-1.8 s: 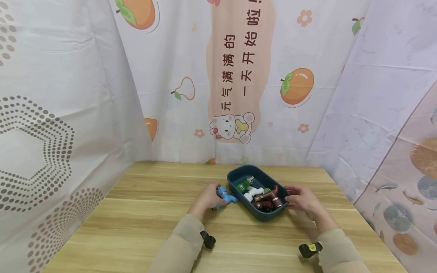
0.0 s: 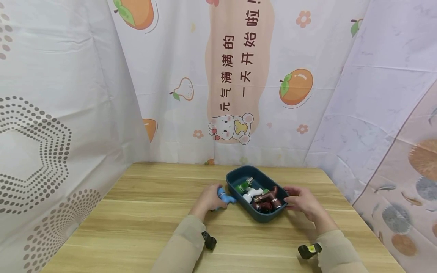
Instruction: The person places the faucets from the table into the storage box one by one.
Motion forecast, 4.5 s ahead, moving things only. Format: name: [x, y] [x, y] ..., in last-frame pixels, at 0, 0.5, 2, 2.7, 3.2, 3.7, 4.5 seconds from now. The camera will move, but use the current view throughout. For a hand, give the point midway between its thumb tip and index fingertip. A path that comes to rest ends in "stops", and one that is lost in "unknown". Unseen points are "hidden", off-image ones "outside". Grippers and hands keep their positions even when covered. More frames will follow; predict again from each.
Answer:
blue plastic faucet: [226, 198] [222, 194] [220, 174] [224, 175] [228, 174] [231, 168] [237, 158]
left hand: [223, 198] [220, 193] [217, 172] [221, 173] [226, 172] [229, 166] [235, 156]

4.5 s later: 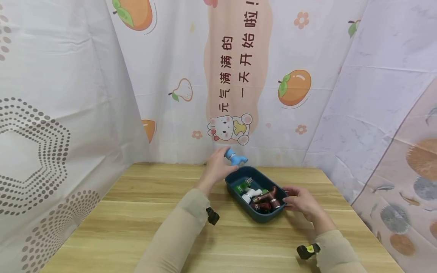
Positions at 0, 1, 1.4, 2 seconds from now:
blue plastic faucet: [236, 159] [242, 165] [244, 168] [241, 181]
left hand: [234, 156] [239, 164] stops

